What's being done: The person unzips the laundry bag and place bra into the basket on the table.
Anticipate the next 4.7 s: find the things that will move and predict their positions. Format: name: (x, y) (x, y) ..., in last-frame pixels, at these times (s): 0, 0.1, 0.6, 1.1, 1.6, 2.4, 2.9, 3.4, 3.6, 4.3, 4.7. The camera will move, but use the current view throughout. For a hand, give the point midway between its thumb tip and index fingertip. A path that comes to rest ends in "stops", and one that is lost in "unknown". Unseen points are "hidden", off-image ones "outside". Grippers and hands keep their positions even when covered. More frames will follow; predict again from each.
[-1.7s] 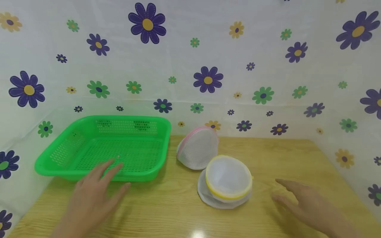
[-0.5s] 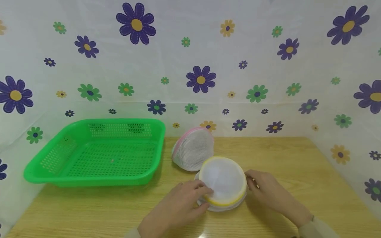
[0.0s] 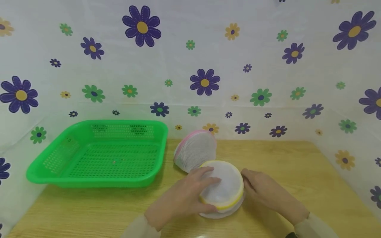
left hand: (211, 190) (213, 190) (217, 190) (218, 190) (217, 191) (217, 191) (217, 189) (220, 188) stops
right hand: (233, 177) (231, 177) (234, 175) (236, 178) (238, 180) (240, 185) (241, 186) (243, 187) stops

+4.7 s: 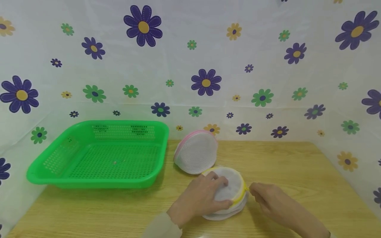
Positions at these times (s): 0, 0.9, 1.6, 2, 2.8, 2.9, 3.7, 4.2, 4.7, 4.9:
white mesh laundry bag with yellow zipper: (226, 193) (232, 192) stops
right hand: (244, 191) (242, 178) (246, 178) (246, 179) (248, 182) (248, 182) (250, 185) (250, 186) (251, 188) (251, 189)

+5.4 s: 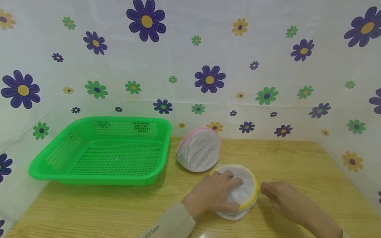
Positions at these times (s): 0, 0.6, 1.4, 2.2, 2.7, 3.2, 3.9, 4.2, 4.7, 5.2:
white mesh laundry bag with yellow zipper: (236, 192) (237, 192) (238, 192) (243, 192) stops
right hand: (253, 190) (252, 192) (256, 192) (258, 177) (262, 179) (262, 181) (262, 185) stops

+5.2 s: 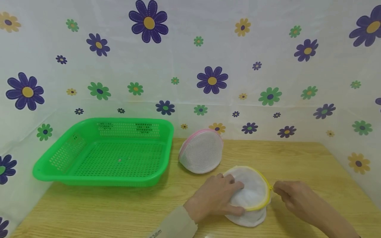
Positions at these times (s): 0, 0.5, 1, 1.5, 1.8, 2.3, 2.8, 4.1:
right hand: (267, 189) (267, 190) (267, 192) (268, 193) (268, 193) (266, 196) (265, 197) (269, 188)

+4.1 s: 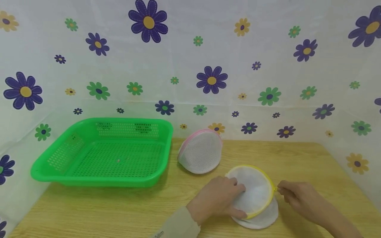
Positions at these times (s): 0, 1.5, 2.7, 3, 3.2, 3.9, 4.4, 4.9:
left hand: (234, 198) (228, 192) (229, 191) stops
right hand: (269, 188) (268, 190) (265, 195) (264, 196) (264, 196) (262, 197) (262, 198) (264, 200)

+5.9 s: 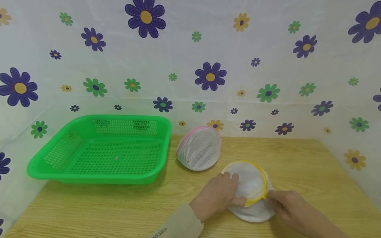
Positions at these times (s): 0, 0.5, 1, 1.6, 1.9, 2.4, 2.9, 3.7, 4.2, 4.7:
white mesh laundry bag with yellow zipper: (249, 191) (250, 194) (250, 193) (251, 194) (252, 194) (251, 194) (249, 190) (249, 183) stops
left hand: (230, 186) (231, 199) (235, 197) (232, 193) (231, 193) (231, 192) (229, 190) (231, 185) stops
right hand: (259, 199) (263, 190) (258, 188) (260, 191) (263, 192) (263, 193) (260, 188) (260, 183) (259, 185) (259, 188)

